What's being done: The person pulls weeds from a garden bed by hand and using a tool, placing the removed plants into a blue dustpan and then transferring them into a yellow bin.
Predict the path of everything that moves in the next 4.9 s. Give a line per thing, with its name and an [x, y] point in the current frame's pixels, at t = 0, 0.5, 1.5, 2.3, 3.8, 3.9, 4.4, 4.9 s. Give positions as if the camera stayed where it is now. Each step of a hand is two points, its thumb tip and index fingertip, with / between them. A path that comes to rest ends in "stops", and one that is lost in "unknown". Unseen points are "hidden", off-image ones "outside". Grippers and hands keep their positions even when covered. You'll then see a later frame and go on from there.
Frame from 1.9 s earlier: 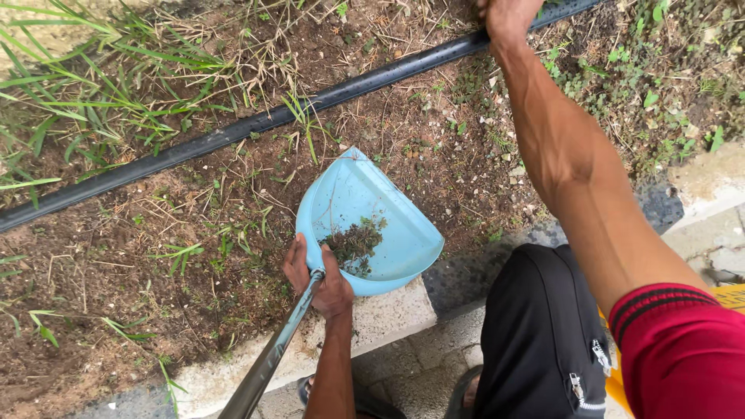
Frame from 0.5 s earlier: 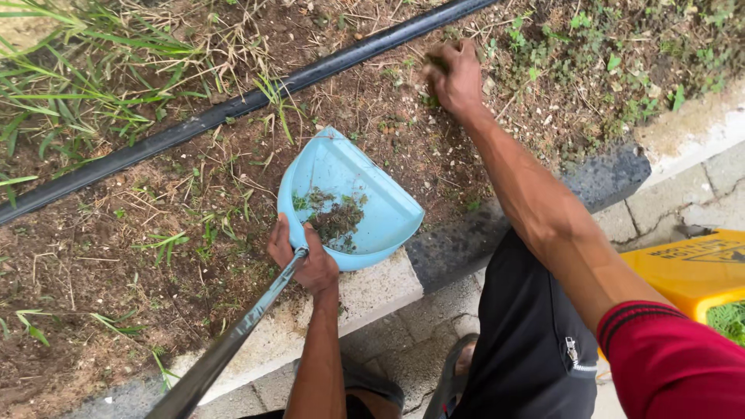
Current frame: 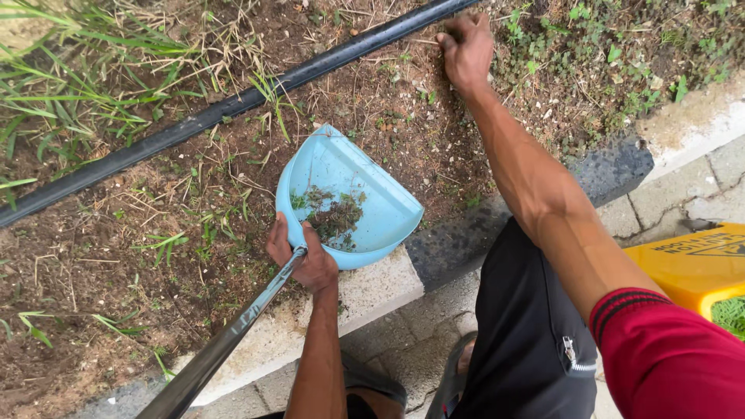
blue long-handled dustpan: [346, 203] [346, 199] [348, 201] [343, 209] [349, 219] [349, 220] [351, 216] [348, 212]
small weed clump with soil: hidden [467, 69] [344, 174] [339, 180] [346, 203] [346, 203] [346, 205] [344, 193]
left hand: [307, 229]/[284, 216] [307, 227]/[284, 214] [309, 227]/[284, 213] [305, 238]/[278, 227] [316, 243]/[297, 241] [316, 243]/[296, 240] [316, 241]/[281, 230] [330, 242]/[288, 221]
right hand: [451, 35]/[447, 28] [471, 66]/[463, 60] [402, 123]/[388, 109] [466, 203]/[467, 194] [344, 287]/[346, 262] [342, 284]/[335, 255] [336, 286]/[334, 245] [328, 271]/[342, 242]

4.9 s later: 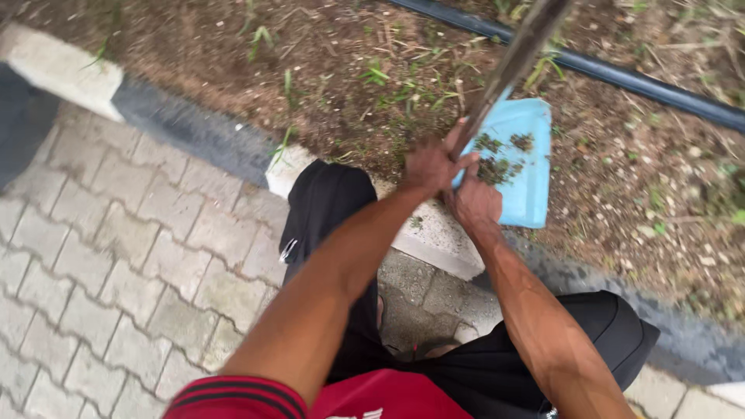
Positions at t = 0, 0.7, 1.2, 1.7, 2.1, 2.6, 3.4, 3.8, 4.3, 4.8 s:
blue long-handled dustpan: [508, 157] [504, 154] [517, 150] [536, 148] [527, 149] [629, 187] [589, 178] [558, 171] [556, 192] [568, 191]
yellow wheeled bin: [604, 415] [604, 415] [604, 415] [604, 415] [604, 415] [604, 415] outside outside outside outside
small weed clump with soil: [521, 142] hidden hidden [555, 129] [552, 131] [668, 188] [631, 183] [599, 177] [597, 195] [609, 197]
left hand: [478, 161]/[463, 120] [380, 82]/[379, 69] [416, 129]/[416, 128] [477, 160]/[473, 150] [487, 165]/[479, 136] [585, 177]/[586, 144] [545, 164]/[545, 138] [517, 155]/[517, 126] [521, 172]/[519, 144] [532, 175]/[528, 143]
right hand: [444, 182]/[471, 175] [442, 170]/[477, 160] [454, 168]/[485, 157] [475, 182]/[502, 165] [657, 381]/[690, 407] outside outside outside outside outside

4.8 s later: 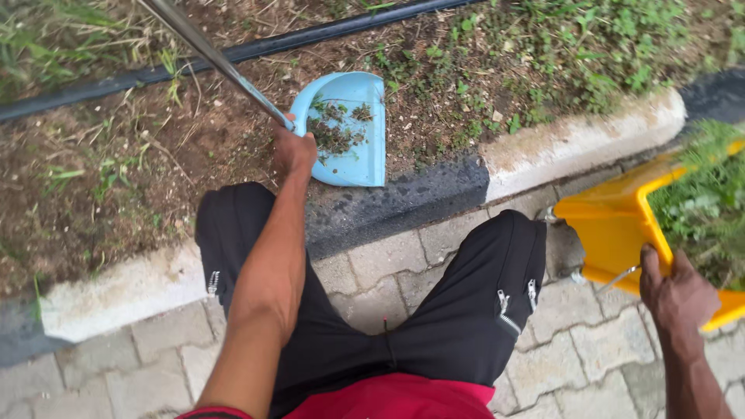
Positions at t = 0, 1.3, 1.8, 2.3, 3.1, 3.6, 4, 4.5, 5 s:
blue long-handled dustpan: [340, 128] [344, 128] [348, 131] [355, 129] [310, 129] [310, 125] [311, 125] [308, 122] [296, 123]
yellow wheeled bin: [663, 233] [562, 211] hidden hidden [629, 222] stops
small weed clump with soil: [362, 113] [360, 115] [362, 120] [369, 119] [330, 114] [329, 111] [329, 110] [324, 108] [308, 104]
left hand: [311, 136]/[288, 118] [314, 138]/[289, 124] [310, 142]/[288, 123] [318, 139]/[293, 123] [275, 133]/[260, 131] [275, 127]/[261, 126] [276, 126]/[261, 126] [278, 118]/[260, 119] [267, 125]/[251, 111]
right hand: [650, 257]/[668, 279] [533, 182]/[580, 172] unknown

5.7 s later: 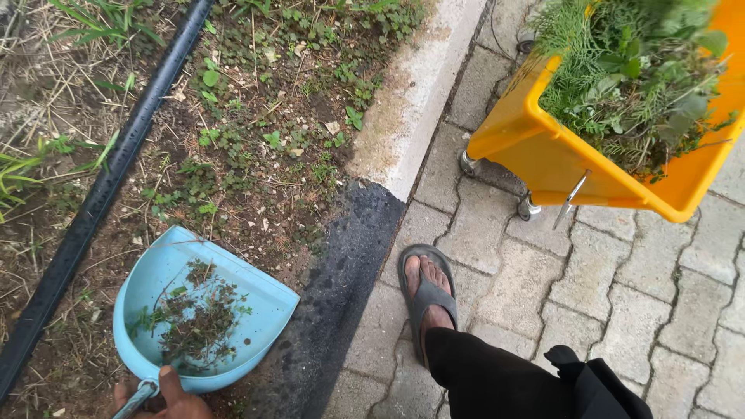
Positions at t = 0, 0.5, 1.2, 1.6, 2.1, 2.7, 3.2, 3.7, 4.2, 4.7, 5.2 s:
blue-handled blade tool: hidden [595, 10] [355, 169] [347, 178] [316, 180] [321, 181] [319, 180] [333, 180] [371, 202] [401, 205] [398, 211]
green leafy weed sprig: hidden [468, 89] [468, 89] [468, 89] [468, 89] [481, 75] [483, 17] hidden hidden hidden hidden
small weed clump with soil: [200, 272] [210, 272] [212, 262] stops
left hand: [164, 370]/[133, 382] [237, 378]/[196, 405] [396, 256]/[378, 239] [357, 270]/[329, 251] [353, 264]/[322, 253] [358, 268]/[327, 258] [354, 267]/[325, 256] [358, 272]/[333, 258] [414, 279]/[408, 273] [297, 216]/[272, 202] [300, 194]/[255, 186]
right hand: [469, 252]/[475, 233] [452, 252]/[461, 226] [352, 71]/[363, 27] [342, 190]/[344, 170] [470, 155]/[466, 153] [455, 133]/[463, 109] [505, 157]/[494, 150] unknown

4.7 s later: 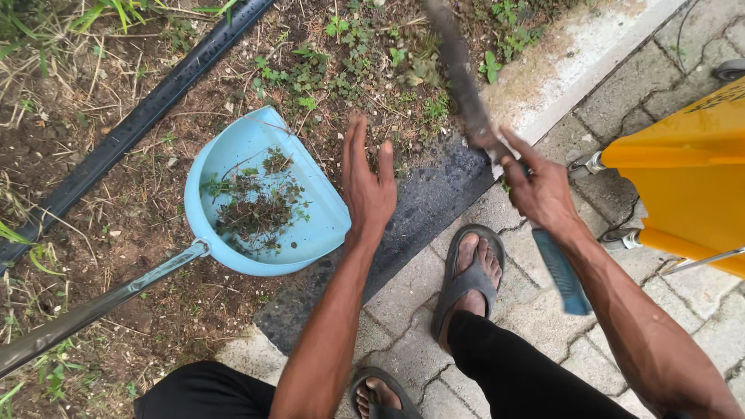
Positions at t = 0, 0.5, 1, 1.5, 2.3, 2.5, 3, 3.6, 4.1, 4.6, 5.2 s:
blue-handled blade tool: [503, 163] [496, 169] [479, 196] [497, 155] [498, 110] [480, 109] [490, 132] [503, 178] [524, 213] [520, 168] [490, 167]
left hand: [386, 145]/[360, 120] [392, 119]/[342, 94] [386, 118]/[336, 96] [377, 115]/[328, 95] [363, 113]/[315, 97] [360, 111]/[312, 96] [340, 97]/[299, 84] [340, 167]/[289, 134] [325, 217]/[273, 160] [329, 179]/[275, 139] [320, 107]/[283, 94]
right hand: [506, 164]/[503, 133] [502, 172]/[494, 147] [479, 191]/[466, 167] [490, 152]/[484, 125] [487, 104]/[480, 81] [474, 102]/[461, 81] [491, 132]/[478, 113] [509, 188]/[500, 163] [524, 207]/[515, 181] [518, 175]/[505, 148] [494, 159]/[479, 131]

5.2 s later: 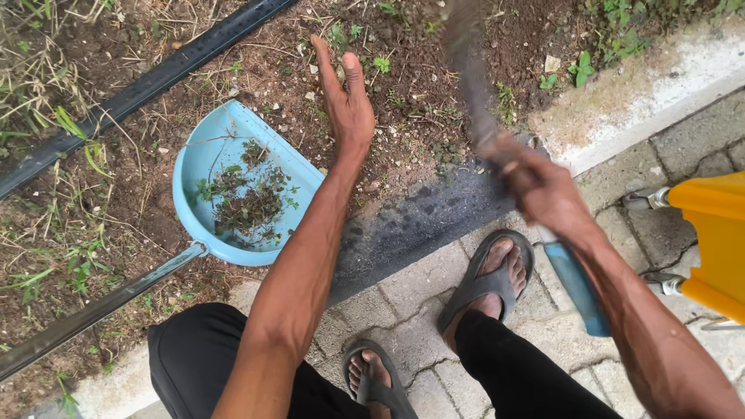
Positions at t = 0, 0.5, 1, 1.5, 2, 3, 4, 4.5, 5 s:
blue-handled blade tool: [512, 175] [510, 160] [503, 159] [473, 185] [530, 172] [525, 257] [525, 244] [521, 257] [499, 214]
left hand: [349, 63]/[314, 38] [330, 62]/[301, 39] [318, 64]/[292, 41] [313, 59]/[286, 35] [390, 50]/[374, 22] [400, 149]/[395, 128] [418, 114]/[426, 85] [395, 158]/[363, 140] [332, 117]/[298, 94]
right hand: [519, 168]/[513, 133] [503, 170]/[493, 134] [495, 168]/[482, 137] [477, 187]/[461, 151] [532, 172]/[538, 137] [540, 277]/[532, 249] [538, 264]/[531, 239] [539, 272]/[525, 250] [509, 228]/[500, 198]

